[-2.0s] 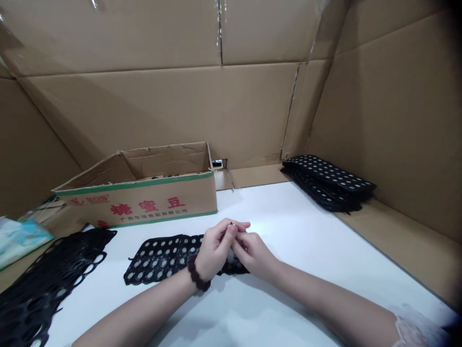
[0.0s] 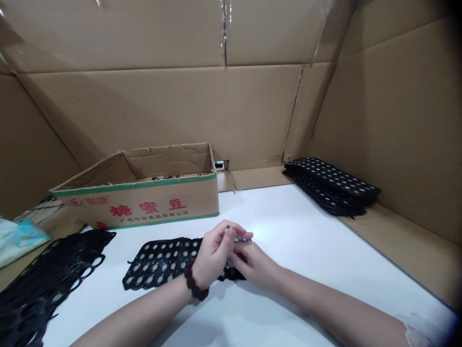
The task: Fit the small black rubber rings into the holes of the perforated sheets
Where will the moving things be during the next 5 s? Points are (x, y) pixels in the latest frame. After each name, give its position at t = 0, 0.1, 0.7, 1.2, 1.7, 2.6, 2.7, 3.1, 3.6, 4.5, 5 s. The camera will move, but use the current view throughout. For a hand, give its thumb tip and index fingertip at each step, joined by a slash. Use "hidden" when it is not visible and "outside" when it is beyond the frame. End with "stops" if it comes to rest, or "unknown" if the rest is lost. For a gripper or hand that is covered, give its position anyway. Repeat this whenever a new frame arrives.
small white glue tube: hidden hidden hidden (230, 252) (240, 244) (247, 229) (247, 232) hidden hidden hidden hidden
left hand: (235, 229)/(244, 230) (235, 229)/(245, 238) (237, 235)/(245, 249) (230, 222)/(241, 229) (234, 228)/(241, 214) (230, 243)/(237, 237) (231, 240)/(236, 231) (227, 239)/(234, 226) (236, 247)/(242, 229) (235, 237)/(234, 225) (234, 236)/(231, 224)
right hand: (229, 253)/(226, 265) (228, 254)/(226, 266) (230, 257)/(224, 263) (235, 241)/(227, 241) (237, 234)/(233, 242) (248, 228)/(245, 237) (247, 231)/(245, 237) (245, 237)/(249, 247) (245, 235)/(250, 245) (243, 235)/(246, 244) (241, 236)/(244, 243)

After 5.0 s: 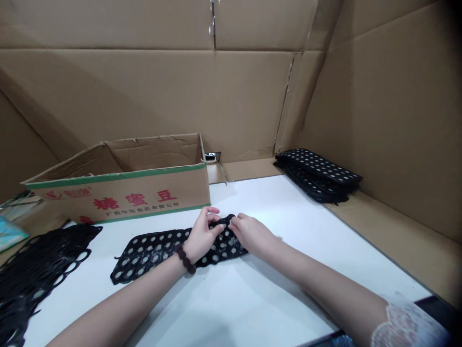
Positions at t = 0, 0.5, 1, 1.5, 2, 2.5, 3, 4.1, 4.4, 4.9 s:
left hand: (225, 224)/(221, 213) (223, 225)/(222, 228) (225, 231)/(219, 234) (225, 232)/(226, 234) (217, 218)/(222, 221) (210, 220)/(217, 213) (215, 222)/(219, 216) (226, 233)/(222, 240) (221, 221)/(217, 228) (227, 236)/(220, 233)
right hand: (231, 224)/(235, 231) (238, 230)/(235, 229) (238, 229)/(234, 230) (235, 226)/(234, 228) (235, 227)/(232, 221) (237, 229)/(232, 229) (235, 230)/(233, 230) (231, 225)/(230, 226) (232, 222)/(232, 221) (234, 228)/(236, 227)

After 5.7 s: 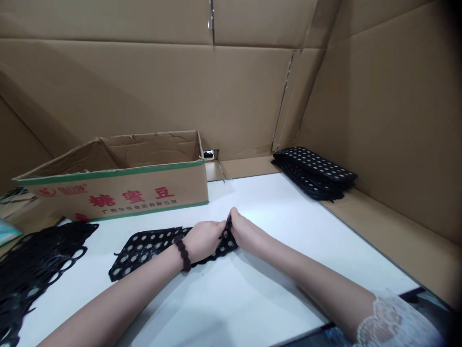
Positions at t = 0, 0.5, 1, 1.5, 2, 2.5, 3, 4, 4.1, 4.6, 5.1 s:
small white glue tube: hidden hidden hidden hidden hidden (230, 227) (231, 229) (235, 224) (239, 223) (233, 228) (234, 232)
left hand: (221, 234)/(224, 235) (221, 220)/(221, 222) (224, 234)/(217, 236) (222, 231)/(223, 233) (223, 227)/(224, 229) (222, 227)/(223, 228) (221, 228)/(222, 231) (220, 227)/(224, 225) (221, 228)/(227, 224) (222, 229)/(221, 234) (223, 226)/(216, 233)
right hand: (233, 229)/(232, 225) (230, 222)/(231, 217) (233, 230)/(231, 224) (231, 231)/(230, 228) (227, 222)/(230, 219) (232, 231)/(231, 226) (231, 233)/(228, 231) (229, 229)/(231, 225) (230, 231)/(231, 228) (232, 237)/(229, 238) (238, 237)/(240, 242)

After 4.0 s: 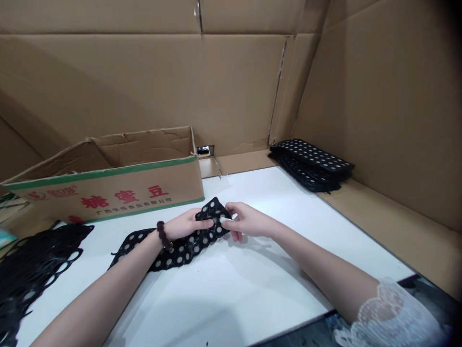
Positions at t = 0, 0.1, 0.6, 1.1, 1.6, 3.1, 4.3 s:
small white glue tube: (230, 220) (234, 219) (227, 224) (229, 228) (230, 237) (230, 221) (223, 243)
left hand: (215, 223)/(220, 221) (216, 225)/(222, 220) (216, 225)/(216, 230) (218, 222)/(211, 230) (217, 238)/(213, 237) (219, 225)/(217, 228) (213, 213)/(211, 219)
right hand: (224, 225)/(226, 221) (225, 227)/(225, 224) (226, 233)/(224, 234) (233, 233)/(235, 238) (240, 241)/(233, 242) (225, 223)/(224, 223) (230, 247)/(229, 244)

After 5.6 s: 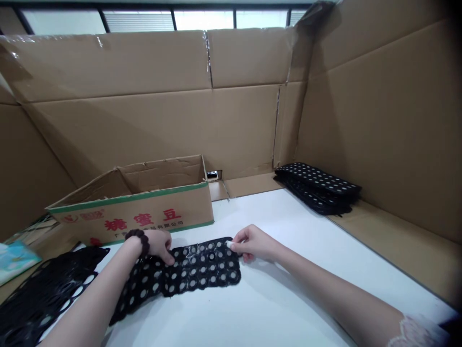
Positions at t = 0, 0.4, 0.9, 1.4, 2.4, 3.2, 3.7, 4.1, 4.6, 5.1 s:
left hand: (172, 263)/(167, 254) (223, 246)/(225, 244) (223, 248)/(222, 249) (219, 248)/(226, 251) (212, 248)/(219, 249) (219, 249)/(224, 249) (224, 247)/(223, 253) (225, 247)/(226, 251) (224, 246)/(224, 253) (224, 247)/(222, 254)

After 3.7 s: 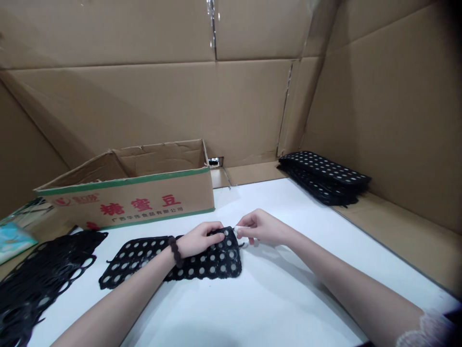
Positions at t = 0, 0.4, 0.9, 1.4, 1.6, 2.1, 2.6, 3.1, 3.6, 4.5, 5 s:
left hand: (225, 234)/(224, 240) (226, 234)/(228, 238) (226, 233)/(225, 239) (226, 233)/(223, 240) (226, 233)/(224, 240) (230, 238)/(225, 244) (230, 237)/(226, 246) (229, 236)/(224, 245) (228, 231)/(223, 239) (226, 228)/(221, 229) (225, 230)/(220, 235)
right hand: (239, 234)/(237, 238) (238, 236)/(236, 239) (238, 237)/(238, 242) (237, 239)/(237, 244) (236, 239)/(236, 244) (237, 235)/(228, 227) (236, 233)/(230, 227) (233, 229)/(234, 234) (233, 222)/(234, 225) (238, 226)/(241, 231) (235, 228)/(237, 233)

